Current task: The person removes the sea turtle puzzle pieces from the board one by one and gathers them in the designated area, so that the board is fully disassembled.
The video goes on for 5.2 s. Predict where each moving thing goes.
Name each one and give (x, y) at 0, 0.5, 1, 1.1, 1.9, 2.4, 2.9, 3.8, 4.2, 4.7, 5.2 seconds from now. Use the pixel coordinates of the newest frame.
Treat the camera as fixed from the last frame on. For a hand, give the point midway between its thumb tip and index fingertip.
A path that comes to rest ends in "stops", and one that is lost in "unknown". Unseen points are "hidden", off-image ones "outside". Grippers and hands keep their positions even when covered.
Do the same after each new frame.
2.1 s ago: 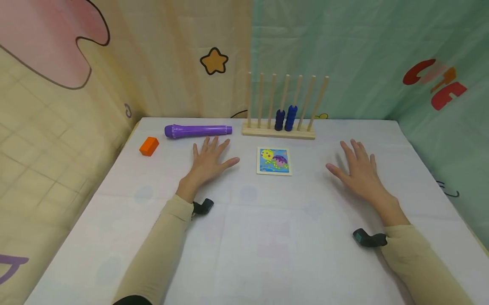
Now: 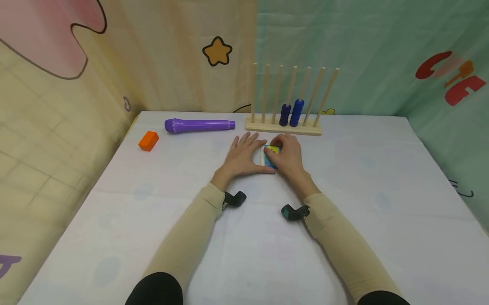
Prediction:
yellow and blue corner puzzle piece: (271, 149) (270, 149) (270, 148) (270, 148) (271, 149) (286, 142) (307, 145) stops
right hand: (267, 147) (267, 147) (266, 146) (266, 145) (271, 143) (288, 135) (309, 138) (306, 134) (277, 142) (270, 148) (270, 149)

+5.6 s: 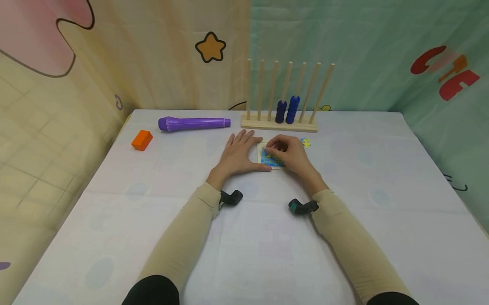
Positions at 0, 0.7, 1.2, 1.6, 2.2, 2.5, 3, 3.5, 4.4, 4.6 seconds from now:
blue edge puzzle piece with yellow flipper: (269, 153) (308, 157) stops
blue water corner puzzle piece: (267, 163) (267, 163) (267, 163) (267, 163) (267, 163) (267, 163) (267, 163) (265, 161) (275, 162) (299, 167)
right hand: (266, 147) (307, 147) (311, 146) (284, 147) (271, 154) (268, 155) (267, 154) (266, 153) (278, 154) (300, 158)

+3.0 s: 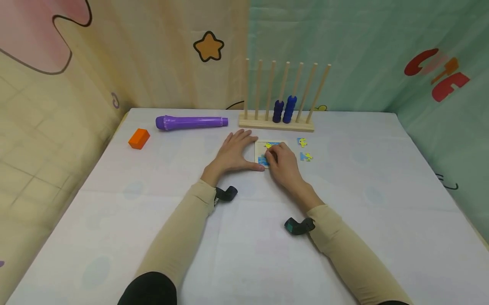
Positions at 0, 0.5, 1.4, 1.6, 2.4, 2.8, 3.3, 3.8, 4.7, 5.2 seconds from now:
blue water corner puzzle piece: (263, 161) (263, 160) (272, 161) (296, 166) (306, 170) stops
right hand: (265, 153) (263, 152) (275, 153) (297, 157) (310, 162) (297, 152) (266, 141) stops

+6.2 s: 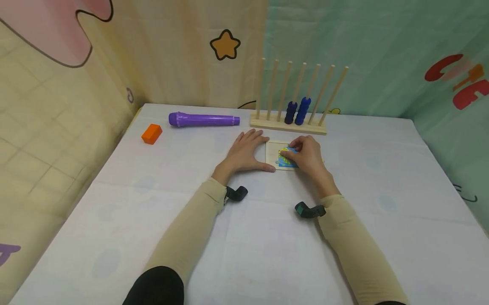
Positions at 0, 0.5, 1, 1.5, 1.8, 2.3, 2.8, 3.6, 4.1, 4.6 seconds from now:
yellow, blue and purple edge puzzle piece: (290, 150) (300, 146) (326, 141) (331, 145) stops
right hand: (286, 150) (302, 139) (332, 135) (337, 139) (336, 140) (331, 137) (294, 143) (279, 153) stops

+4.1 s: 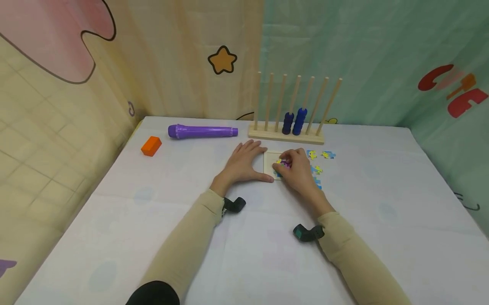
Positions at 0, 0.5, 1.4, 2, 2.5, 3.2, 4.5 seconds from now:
purple and yellow center puzzle piece: (283, 163) (283, 162) (282, 161) (288, 157) (333, 144) (332, 162) (330, 167)
right hand: (277, 162) (278, 161) (278, 158) (287, 149) (333, 137) (334, 153) (278, 164)

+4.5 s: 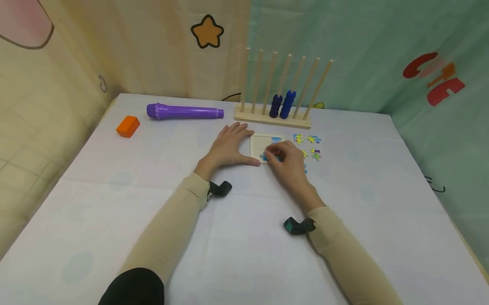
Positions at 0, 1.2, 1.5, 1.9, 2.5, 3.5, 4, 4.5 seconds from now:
blue and green edge puzzle piece: (265, 158) (267, 157) (269, 156) (272, 154) (314, 159) (321, 167) (321, 168) (317, 169)
right hand: (265, 150) (265, 151) (266, 151) (269, 147) (314, 152) (321, 164) (321, 168) (326, 161)

